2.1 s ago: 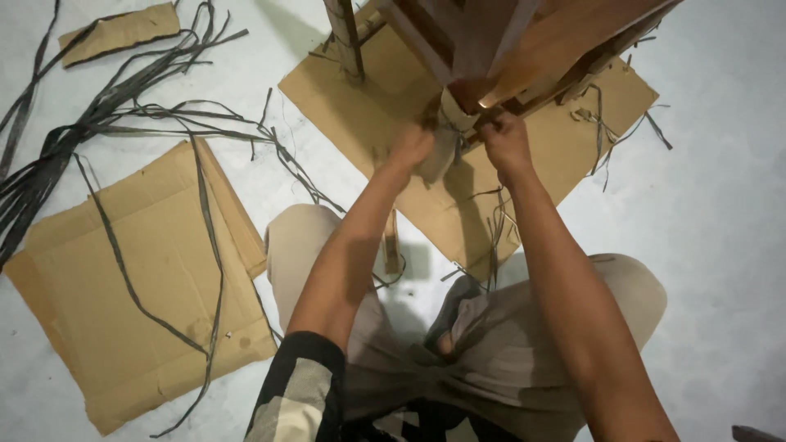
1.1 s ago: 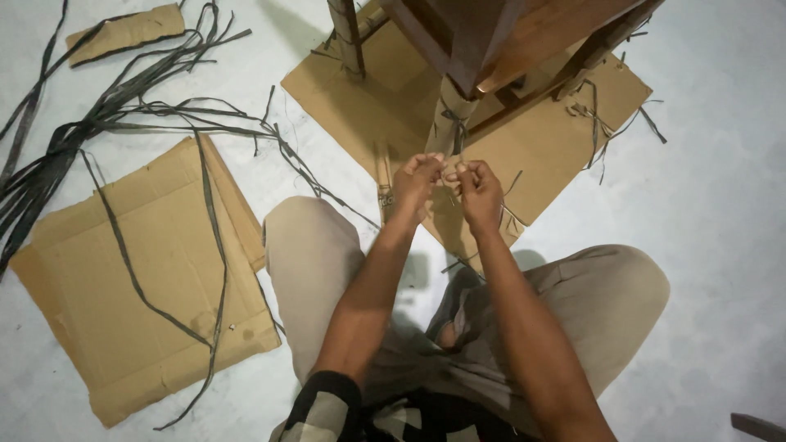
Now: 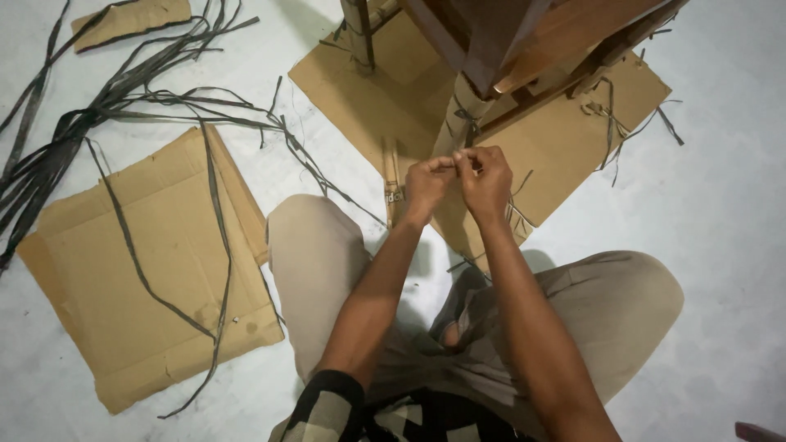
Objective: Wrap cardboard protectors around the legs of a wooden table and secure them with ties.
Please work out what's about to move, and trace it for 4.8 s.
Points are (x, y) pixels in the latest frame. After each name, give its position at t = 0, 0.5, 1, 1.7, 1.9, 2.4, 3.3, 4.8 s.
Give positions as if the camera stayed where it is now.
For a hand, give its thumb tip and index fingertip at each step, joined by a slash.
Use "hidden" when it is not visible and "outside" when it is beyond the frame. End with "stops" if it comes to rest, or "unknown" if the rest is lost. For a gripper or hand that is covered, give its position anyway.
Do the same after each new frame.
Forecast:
black plastic tie strip: (456, 157) (448, 153) (451, 149) (453, 150) (453, 152) (455, 138) stops
left hand: (457, 170)/(457, 164) (442, 163)/(446, 162) (440, 144)/(453, 147) (446, 158)/(449, 149) (444, 156)/(442, 153) (439, 150)/(439, 155) (428, 151)/(429, 159) (449, 141)/(452, 147)
right hand: (459, 155)/(464, 154) (459, 162)/(454, 155) (459, 155)/(457, 155) (462, 156)/(456, 152) (462, 159)/(458, 152) (481, 139)/(483, 144) (459, 162)/(462, 155) (458, 152)/(463, 149)

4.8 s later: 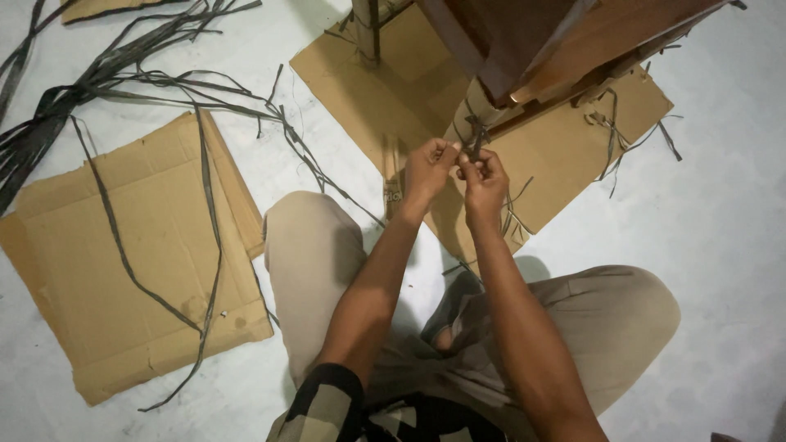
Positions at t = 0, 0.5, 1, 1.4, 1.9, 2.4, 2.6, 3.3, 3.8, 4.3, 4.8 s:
black plastic tie strip: (463, 145) (464, 147) (462, 147) (464, 148) (466, 147) (470, 131) (463, 143) stops
black plastic tie strip: hidden hidden hidden hidden hidden (490, 246) (505, 211) (500, 214) (496, 200) (495, 178) (479, 141)
left hand: (456, 147)/(457, 153) (458, 152)/(457, 150) (452, 152)/(450, 152) (449, 134)/(453, 134) (457, 135)/(461, 131) (469, 129)/(469, 126) (452, 134)/(451, 132) (443, 178)/(444, 175) (442, 181)/(442, 177) (430, 153)/(431, 150) (437, 143)/(433, 148)
right hand: (464, 158)/(469, 156) (465, 159)/(459, 159) (458, 162)/(459, 162) (471, 163)/(472, 163) (464, 164)/(461, 170) (487, 177)/(483, 174) (507, 199)/(512, 202) (502, 214)/(498, 216) (499, 182)/(507, 176) (501, 152)/(502, 152) (485, 134)/(479, 134)

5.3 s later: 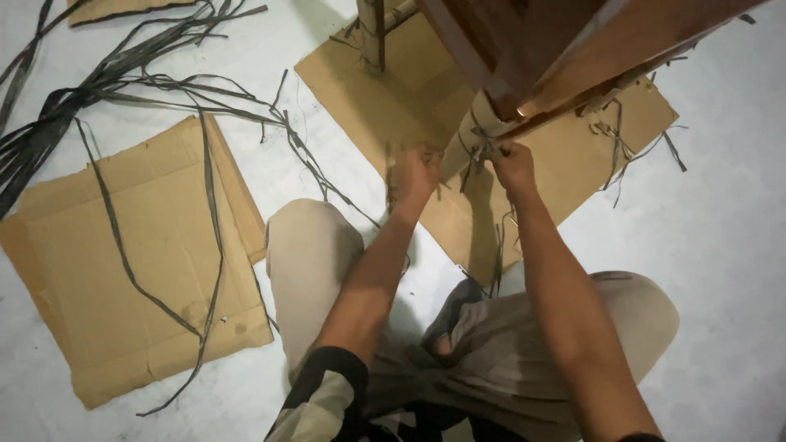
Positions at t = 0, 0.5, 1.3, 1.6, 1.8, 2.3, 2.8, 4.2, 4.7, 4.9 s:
black plastic tie strip: (467, 166) (457, 176) (456, 189) (456, 191) (458, 189) (456, 184) (459, 182) (462, 181) stops
left hand: (434, 149)/(434, 163) (445, 171)/(445, 170) (457, 180)/(455, 181) (457, 181)/(457, 181) (455, 182)/(454, 183) (452, 187)/(453, 187) (453, 187)/(454, 185) (463, 173)/(463, 174) (463, 181)/(462, 178) (465, 186)/(465, 182)
right hand: (496, 151)/(489, 157) (472, 177)/(471, 177) (464, 193)/(458, 197) (458, 200)/(453, 205) (473, 199)/(471, 192) (469, 178)/(463, 176) (477, 177)/(477, 176) (465, 188)/(463, 189) (463, 171)/(466, 174) (465, 171)/(472, 175)

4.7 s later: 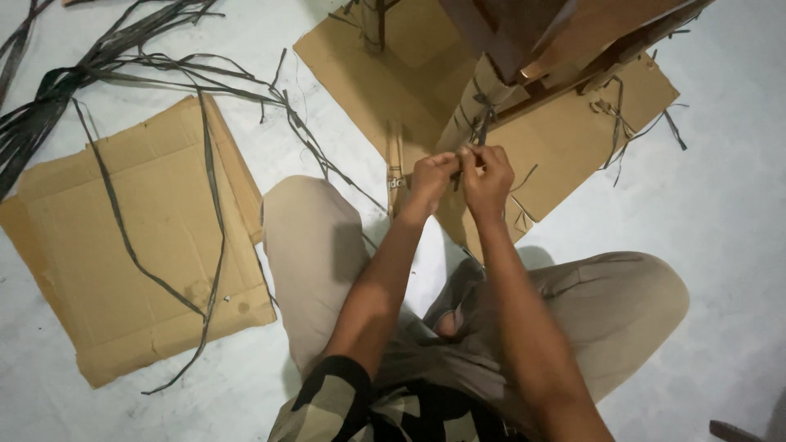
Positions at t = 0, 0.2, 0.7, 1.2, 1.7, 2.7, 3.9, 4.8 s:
black plastic tie strip: (459, 155) (461, 155) (455, 150) (449, 147) (457, 145) (454, 139) stops
left hand: (462, 161)/(461, 158) (464, 166)/(464, 162) (443, 154)/(446, 154) (446, 138)/(450, 144) (451, 144)/(453, 144) (429, 144)/(430, 141) (440, 165)/(445, 150) (449, 142)/(450, 149)
right hand: (462, 149)/(466, 152) (464, 150)/(471, 154) (462, 158)/(457, 146) (455, 154)/(453, 150) (461, 150)/(460, 149) (477, 149)/(482, 149) (459, 145)/(458, 143) (455, 153)/(455, 149)

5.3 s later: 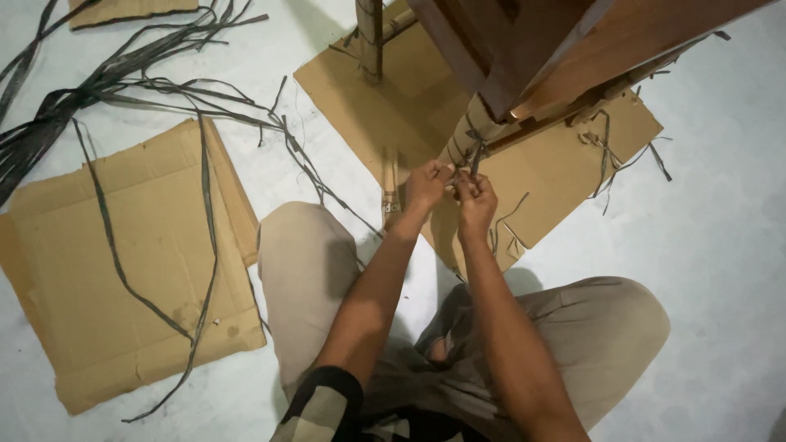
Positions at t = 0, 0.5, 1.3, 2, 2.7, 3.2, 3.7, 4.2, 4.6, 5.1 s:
black plastic tie strip: (452, 173) (449, 169) (447, 168) (442, 161) (446, 160) (448, 164) (442, 157) stops
black plastic tie strip: (497, 222) (497, 222) (497, 222) (497, 222) (497, 222) (497, 222) (486, 221) (484, 224) (472, 219) (471, 162)
left hand: (449, 169)/(449, 175) (448, 170)/(449, 177) (440, 179)/(442, 173) (431, 161)/(436, 158) (449, 174)/(448, 171) (448, 175)/(448, 170) (425, 226)/(422, 226) (431, 238)/(431, 236) (431, 227)/(432, 228) (418, 147)/(417, 148)
right hand: (459, 178)/(461, 175) (456, 179)/(453, 178) (449, 182)/(448, 179) (459, 183)/(458, 185) (453, 188)/(450, 191) (448, 192)/(446, 196) (464, 240)/(470, 238) (483, 236)/(484, 233) (479, 217)/(478, 212) (481, 147)/(476, 146)

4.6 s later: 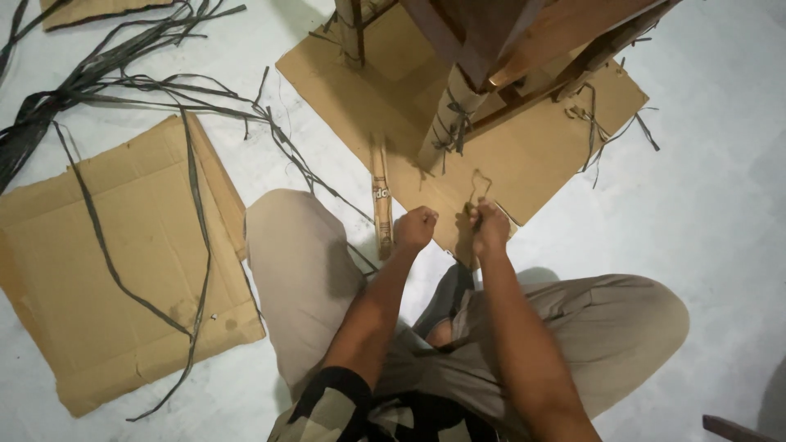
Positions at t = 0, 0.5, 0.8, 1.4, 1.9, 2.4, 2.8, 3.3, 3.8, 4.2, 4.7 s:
black plastic tie strip: (475, 206) (474, 149) (461, 167) (443, 178) (439, 185) (434, 183) (441, 174) stops
left hand: (433, 216)/(434, 217) (417, 136)/(416, 137) (436, 144)/(425, 141) (415, 162)/(416, 165) (432, 185)/(434, 182) (434, 182)/(436, 183) (435, 183)/(436, 185) (425, 192)/(436, 189) (432, 180)/(435, 179) (432, 163)/(431, 167) (433, 182)/(438, 174)
right hand: (481, 205)/(480, 199) (481, 133)/(476, 133) (472, 135)/(476, 145) (466, 170)/(463, 173) (446, 191)/(445, 190) (431, 198)/(431, 196) (439, 172)/(444, 169) (439, 179)/(442, 178) (443, 183)/(440, 178) stops

